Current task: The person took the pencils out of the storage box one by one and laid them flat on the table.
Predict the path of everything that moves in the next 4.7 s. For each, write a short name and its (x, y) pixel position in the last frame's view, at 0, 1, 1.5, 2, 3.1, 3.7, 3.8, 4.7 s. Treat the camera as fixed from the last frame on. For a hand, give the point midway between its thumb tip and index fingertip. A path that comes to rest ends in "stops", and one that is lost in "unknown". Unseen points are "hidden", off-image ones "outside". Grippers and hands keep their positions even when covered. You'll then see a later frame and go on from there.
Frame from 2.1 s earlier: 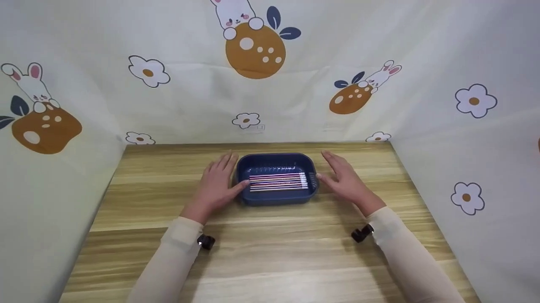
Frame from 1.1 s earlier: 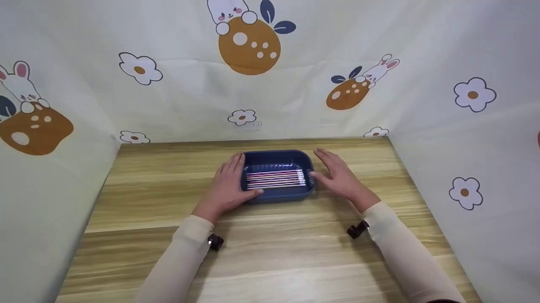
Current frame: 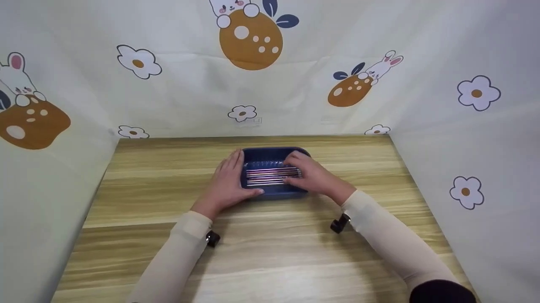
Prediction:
yellow pencil: (272, 183) (271, 185) (272, 186) (274, 187) (280, 172) (317, 156) (323, 156) (339, 149)
right hand: (279, 176) (268, 188) (269, 189) (270, 190) (280, 175) (313, 159) (319, 158) (335, 152)

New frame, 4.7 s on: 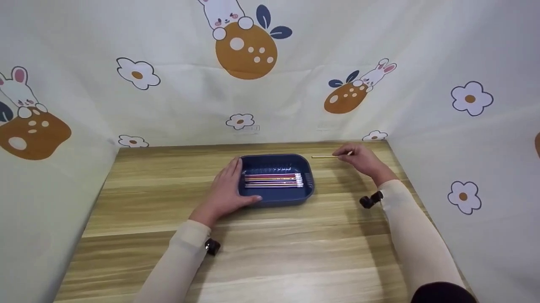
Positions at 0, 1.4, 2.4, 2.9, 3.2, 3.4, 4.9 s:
right hand: (332, 158) (330, 163) (329, 165) (320, 159) (305, 163) (295, 166) (263, 191)

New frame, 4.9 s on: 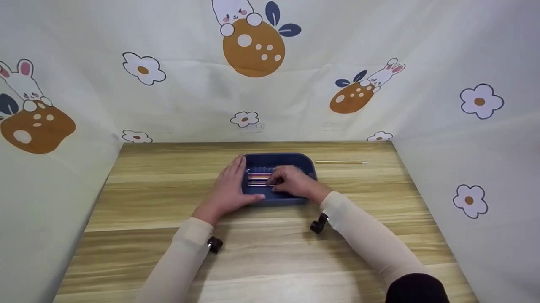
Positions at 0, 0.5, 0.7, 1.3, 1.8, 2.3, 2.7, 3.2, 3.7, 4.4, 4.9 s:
blue pencil: (272, 185) (273, 188) (273, 189) (272, 187) (274, 182) (283, 176) (294, 171) (310, 169) (327, 165) (341, 163) (342, 162)
right hand: (266, 190) (268, 191) (268, 191) (267, 190) (270, 184) (281, 178) (290, 174) (306, 171) (322, 168) (336, 166) (337, 165)

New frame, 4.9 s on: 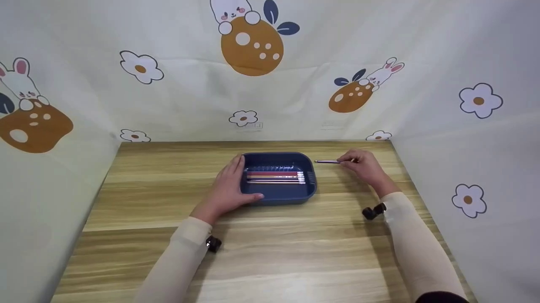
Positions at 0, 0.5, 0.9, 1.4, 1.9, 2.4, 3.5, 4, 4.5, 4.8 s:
right hand: (336, 165) (335, 167) (334, 168) (333, 168) (332, 168) (333, 169) (299, 169) (280, 182) (273, 185) (270, 185)

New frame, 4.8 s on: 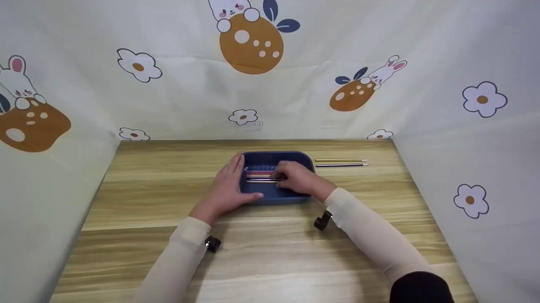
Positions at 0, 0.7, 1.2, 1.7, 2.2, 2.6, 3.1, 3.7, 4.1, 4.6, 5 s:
orange-yellow pencil: (274, 182) (274, 182) (273, 184) (273, 182) (277, 176) (284, 174) (302, 171) (323, 167) (339, 164) (346, 165) (346, 167)
right hand: (270, 185) (270, 186) (271, 187) (271, 185) (276, 179) (283, 176) (301, 174) (320, 170) (335, 167) (343, 168) (344, 171)

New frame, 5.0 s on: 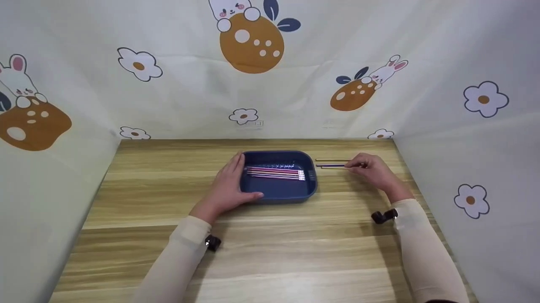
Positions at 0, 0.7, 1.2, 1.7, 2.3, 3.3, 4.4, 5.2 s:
right hand: (344, 170) (341, 172) (340, 173) (339, 173) (340, 172) (313, 167) (275, 179) (271, 181)

